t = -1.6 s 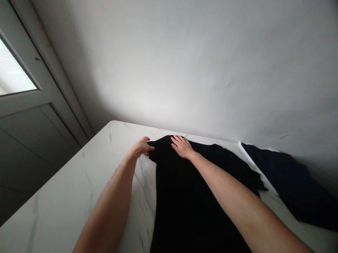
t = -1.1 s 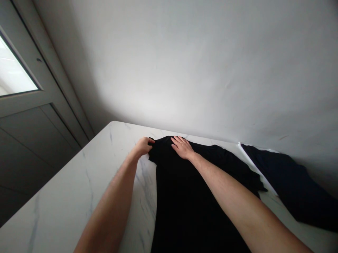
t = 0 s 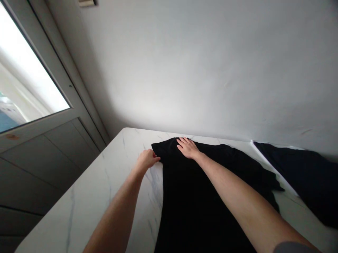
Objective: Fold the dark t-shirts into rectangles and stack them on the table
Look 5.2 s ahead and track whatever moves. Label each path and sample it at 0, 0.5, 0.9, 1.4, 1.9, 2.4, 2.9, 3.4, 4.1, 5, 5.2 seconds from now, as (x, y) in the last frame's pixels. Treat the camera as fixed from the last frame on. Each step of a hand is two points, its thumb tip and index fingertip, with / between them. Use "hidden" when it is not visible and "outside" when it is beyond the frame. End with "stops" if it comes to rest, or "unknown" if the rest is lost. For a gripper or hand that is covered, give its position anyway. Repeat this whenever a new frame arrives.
black t-shirt: (206, 197) (206, 199) (206, 198) (204, 196) (212, 197) (205, 186) (204, 184) (206, 189) (203, 182) stops
left hand: (158, 157)/(155, 160) (155, 158)/(154, 154) (184, 190)/(186, 172) outside/(181, 225) (197, 227)/(204, 203) (208, 150)/(203, 143) (209, 152)/(203, 144) (217, 148)/(214, 142) (242, 154)/(236, 146) (245, 158)/(241, 151) (245, 158)/(241, 151)

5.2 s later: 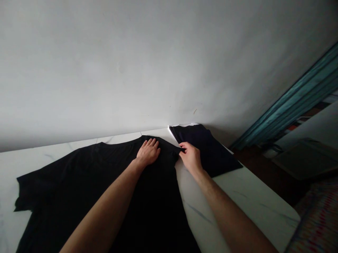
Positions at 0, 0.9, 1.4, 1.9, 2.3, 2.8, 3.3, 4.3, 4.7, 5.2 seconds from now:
black t-shirt: (117, 199) (115, 198) (117, 200) (118, 203) (119, 204) (119, 204) (117, 202) (119, 201) (122, 204) (119, 222)
right hand: (181, 152)/(177, 146) (176, 146)/(178, 147) (171, 146)/(173, 148) (174, 143)/(178, 142) (171, 161)/(175, 161) (178, 155)/(181, 150) (178, 146)/(181, 149) (168, 148)/(165, 144) (162, 158)/(164, 148) (161, 157)/(163, 147)

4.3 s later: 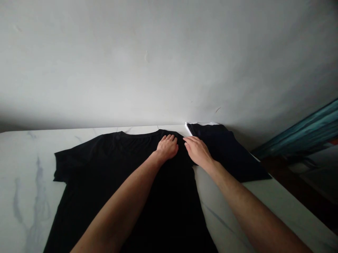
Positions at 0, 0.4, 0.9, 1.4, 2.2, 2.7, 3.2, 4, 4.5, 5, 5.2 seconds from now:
black t-shirt: (135, 188) (137, 191) (136, 208) (133, 227) (138, 226) (136, 245) (134, 243) (142, 208) (143, 200) (144, 199) (143, 206)
left hand: (177, 145)/(177, 141) (180, 140)/(180, 133) (151, 246)/(160, 215) outside outside outside outside (115, 162)/(111, 151) (129, 152)/(127, 141) unknown
right hand: (186, 145)/(182, 140) (178, 155)/(180, 144) (178, 153)/(180, 143) (184, 153)/(183, 146) (183, 154)/(183, 146) (175, 192)/(170, 169) (185, 229)/(178, 196) (155, 174)/(159, 155) (147, 151)/(149, 140) stops

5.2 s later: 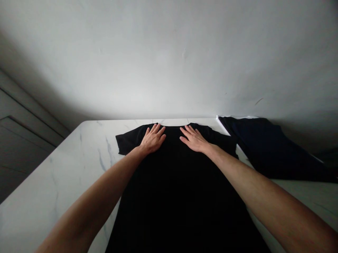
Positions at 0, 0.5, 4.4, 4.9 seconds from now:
black t-shirt: (178, 181) (179, 196) (191, 207) (192, 208)
left hand: (165, 136)/(164, 128) (161, 192)/(162, 172) outside outside
right hand: (180, 137)/(181, 129) (202, 193)/(204, 171) (171, 140)/(174, 133) (172, 142)/(178, 133)

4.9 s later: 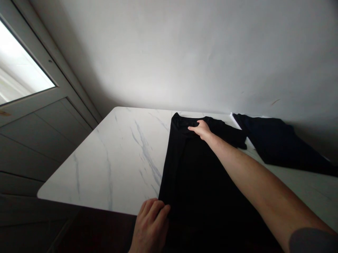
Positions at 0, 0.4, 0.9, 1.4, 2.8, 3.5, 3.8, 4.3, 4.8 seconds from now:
black t-shirt: (203, 172) (202, 174) (203, 174) (205, 173) (198, 154) (198, 155) (198, 155) (198, 158) (203, 164)
left hand: (164, 212)/(172, 209) (164, 213)/(172, 208) (161, 211)/(168, 207) (167, 211)/(178, 207) (169, 112)/(169, 113) (175, 113)/(176, 112) (178, 114)/(180, 113) (185, 125)/(185, 119) (183, 134)/(182, 126)
right hand: (188, 129)/(194, 123) (188, 127)/(195, 120) (188, 140)/(185, 137) (193, 133)/(187, 135) (189, 124)/(190, 121) (194, 126)/(193, 122) (195, 125)/(194, 121) (192, 138)/(187, 137) (175, 217)/(167, 182)

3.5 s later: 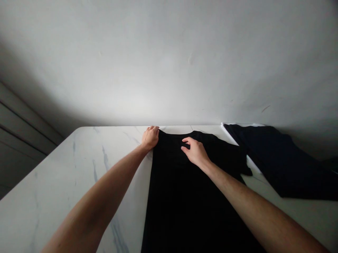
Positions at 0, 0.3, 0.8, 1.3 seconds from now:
black t-shirt: (193, 190) (193, 192) (194, 199) (204, 225)
left hand: (158, 130)/(160, 129) (161, 133)/(165, 130) (172, 147)/(171, 138) (170, 164)/(168, 150)
right hand: (183, 147)/(181, 142) (185, 147)/(183, 141) (182, 169)/(176, 167) outside

